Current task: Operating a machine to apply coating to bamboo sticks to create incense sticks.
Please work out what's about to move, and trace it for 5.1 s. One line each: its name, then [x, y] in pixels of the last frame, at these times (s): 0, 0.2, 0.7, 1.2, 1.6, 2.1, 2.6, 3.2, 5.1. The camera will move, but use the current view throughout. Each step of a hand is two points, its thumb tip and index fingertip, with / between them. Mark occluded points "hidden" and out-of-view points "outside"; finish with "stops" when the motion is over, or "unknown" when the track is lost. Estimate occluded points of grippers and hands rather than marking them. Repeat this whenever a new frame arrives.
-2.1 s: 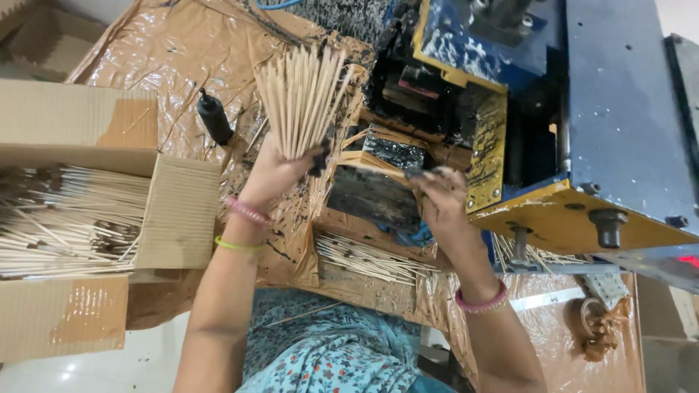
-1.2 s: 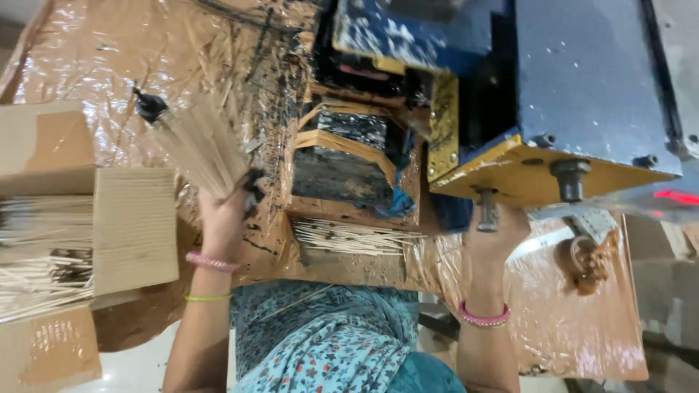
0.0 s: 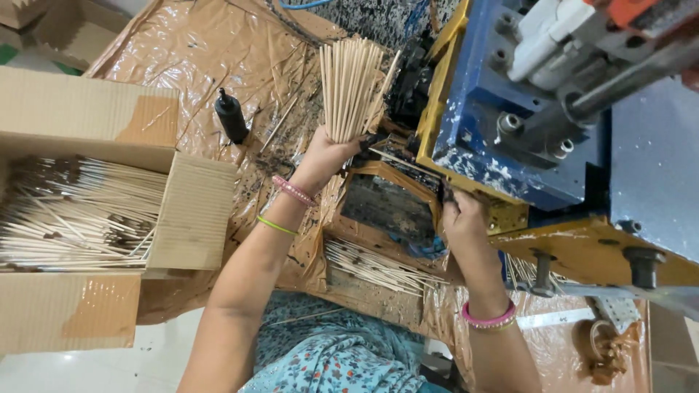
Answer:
bundle of bamboo sticks: [349, 93] [327, 106] [364, 227] [346, 92] [349, 97] [286, 193] [333, 90] [336, 102] [362, 141]
single bamboo stick: hidden hidden [411, 245] [402, 165] [407, 164] hidden hidden hidden hidden
left hand: [363, 142]/[362, 137] [345, 158]/[348, 147] [347, 256]/[363, 233] [356, 148]/[361, 136] [356, 151]/[362, 143] [310, 239]/[318, 219] [347, 153]/[351, 141] [352, 153]/[351, 153] [349, 193]/[353, 177]
right hand: [451, 203]/[449, 194] [465, 213]/[460, 197] [459, 274]/[469, 256] [447, 200]/[442, 181] [453, 200]/[447, 187] [526, 280]/[535, 269] [450, 202]/[444, 186] [463, 203]/[458, 197] unknown

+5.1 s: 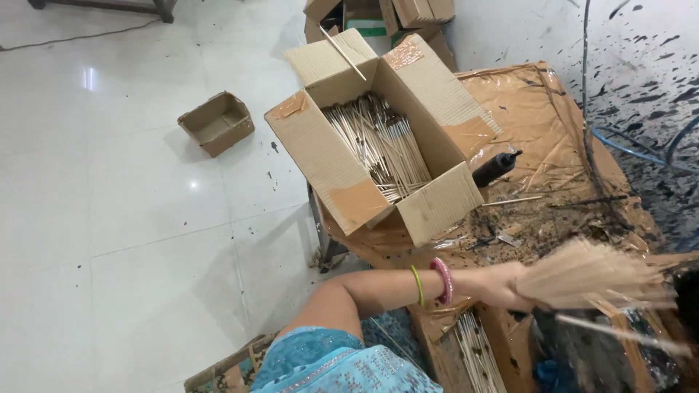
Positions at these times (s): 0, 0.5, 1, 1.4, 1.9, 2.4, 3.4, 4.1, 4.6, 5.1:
bundle of bamboo sticks: [590, 278] [639, 235] [638, 229] [478, 241] [522, 325] [632, 228] [543, 339] [624, 224] [515, 210] [565, 283]
single bamboo stick: hidden hidden hidden hidden [551, 381] [636, 327] hidden hidden hidden hidden
single bamboo stick: hidden hidden hidden hidden hidden hidden [557, 388] [600, 297] hidden hidden
left hand: [531, 301]/[546, 294] [584, 278]/[610, 276] [601, 272]/[612, 270] [466, 264]/[475, 260] [489, 326]/[519, 327] [597, 270]/[606, 268] [505, 328]/[531, 335] [596, 268]/[602, 268] [496, 253]/[514, 245] [529, 310]/[565, 301]

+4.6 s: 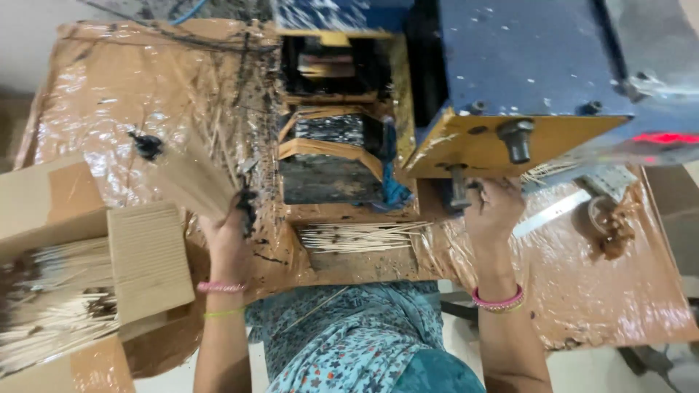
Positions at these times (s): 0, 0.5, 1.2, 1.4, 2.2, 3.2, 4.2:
bundle of bamboo sticks: [194, 178] [263, 181] [244, 90] [219, 135] [225, 93] [192, 204] [230, 90]
single bamboo stick: hidden [337, 207] [334, 133] [345, 153] hidden hidden hidden
left hand: [240, 209]/[236, 190] [281, 222]/[280, 188] [280, 134]/[282, 126] [263, 173]/[264, 167] [263, 144]/[265, 134] [240, 219]/[243, 213] [270, 132]/[273, 129]
right hand: [468, 184]/[470, 183] [387, 203]/[382, 192] [395, 146]/[382, 131] [414, 178]/[406, 167] [378, 149]/[364, 135] [483, 197]/[487, 187] [389, 152]/[385, 140]

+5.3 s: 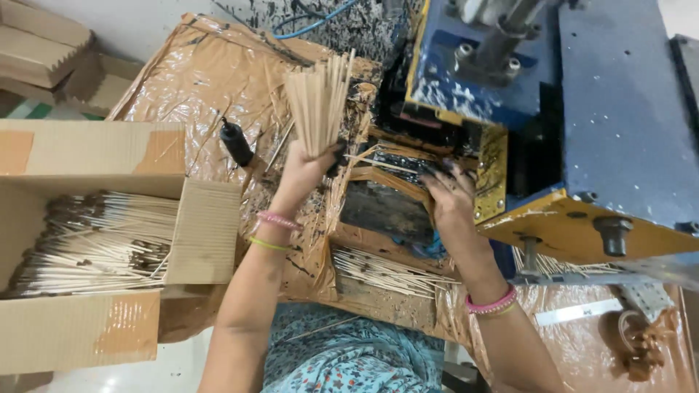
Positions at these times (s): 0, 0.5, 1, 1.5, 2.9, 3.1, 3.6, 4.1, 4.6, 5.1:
bundle of bamboo sticks: [317, 107] [324, 110] [247, 235] [307, 113] [331, 170] [321, 97] [329, 104] [259, 188] [314, 114] [327, 103]
single bamboo stick: hidden hidden hidden hidden [392, 216] [387, 157] [396, 162] hidden hidden hidden
left hand: [333, 158]/[340, 148] [341, 157]/[343, 154] [286, 249]/[287, 241] [331, 166]/[335, 149] [338, 211]/[349, 193] [337, 149]/[342, 144] [349, 148]/[352, 146] [297, 225]/[303, 215] [335, 159]/[339, 157] [351, 145]/[352, 146]
right hand: [439, 192]/[426, 177] [443, 193]/[438, 178] [529, 275]/[539, 261] [434, 201]/[425, 190] [446, 230]/[444, 217] [441, 193]/[427, 177] [447, 192]/[442, 174] [477, 288]/[474, 272] [434, 200]/[423, 188] [446, 196]/[442, 185]

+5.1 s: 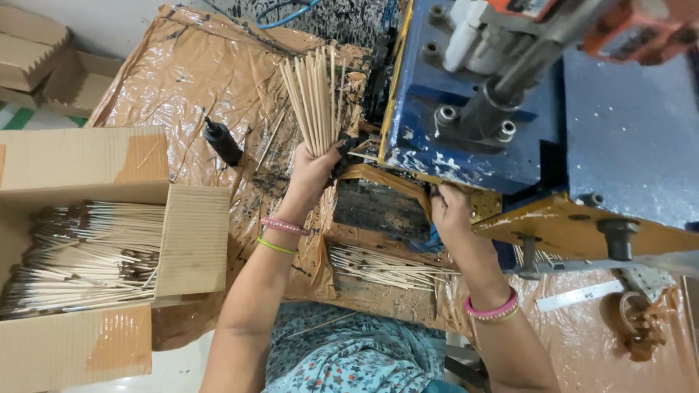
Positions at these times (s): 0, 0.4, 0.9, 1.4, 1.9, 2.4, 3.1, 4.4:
bundle of bamboo sticks: [313, 104] [248, 174] [324, 176] [317, 100] [293, 128] [295, 108] [310, 104] [325, 102]
single bamboo stick: hidden hidden [385, 224] [371, 154] [392, 166] [376, 162] [386, 163] hidden
left hand: [340, 147]/[341, 147] [289, 204]/[294, 201] [332, 216]/[342, 202] [345, 148]/[346, 151] [325, 169]/[325, 173] [325, 154]/[332, 142] [337, 153]/[342, 149] [344, 148]/[342, 154]
right hand: [440, 196]/[437, 183] [527, 254]/[532, 244] [444, 237]/[441, 229] [446, 202]/[448, 200] [437, 192]/[444, 173] [426, 184]/[430, 173] [440, 187]/[433, 171] [449, 202]/[440, 179]

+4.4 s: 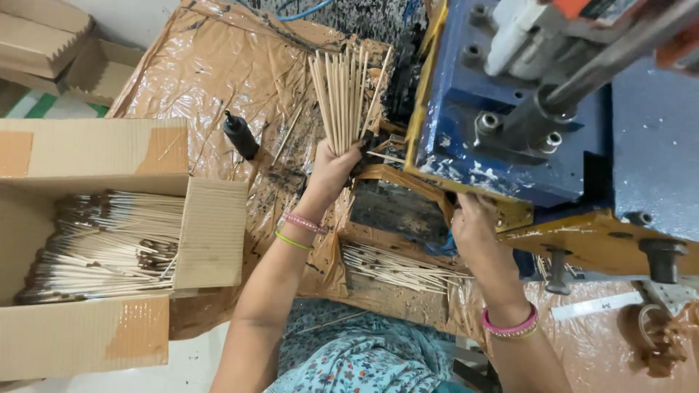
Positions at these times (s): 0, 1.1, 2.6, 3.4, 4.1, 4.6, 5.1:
bundle of bamboo sticks: [342, 100] [334, 197] [364, 196] [336, 80] [383, 234] [347, 82] [308, 131]
single bamboo stick: hidden hidden [409, 233] [399, 144] hidden hidden hidden
single bamboo stick: hidden hidden hidden hidden [420, 246] [403, 151] [407, 163]
left hand: [359, 147]/[356, 153] [344, 225]/[354, 209] [353, 229]/[363, 220] [349, 133]/[355, 128] [354, 247]/[351, 241] [358, 132]/[360, 132] [334, 168]/[338, 159]
right hand: [463, 205]/[455, 182] [447, 235]/[445, 224] [457, 245]/[456, 235] [455, 177]/[447, 160] [464, 259]/[468, 239] [456, 189]/[444, 167] [474, 202]/[470, 189]

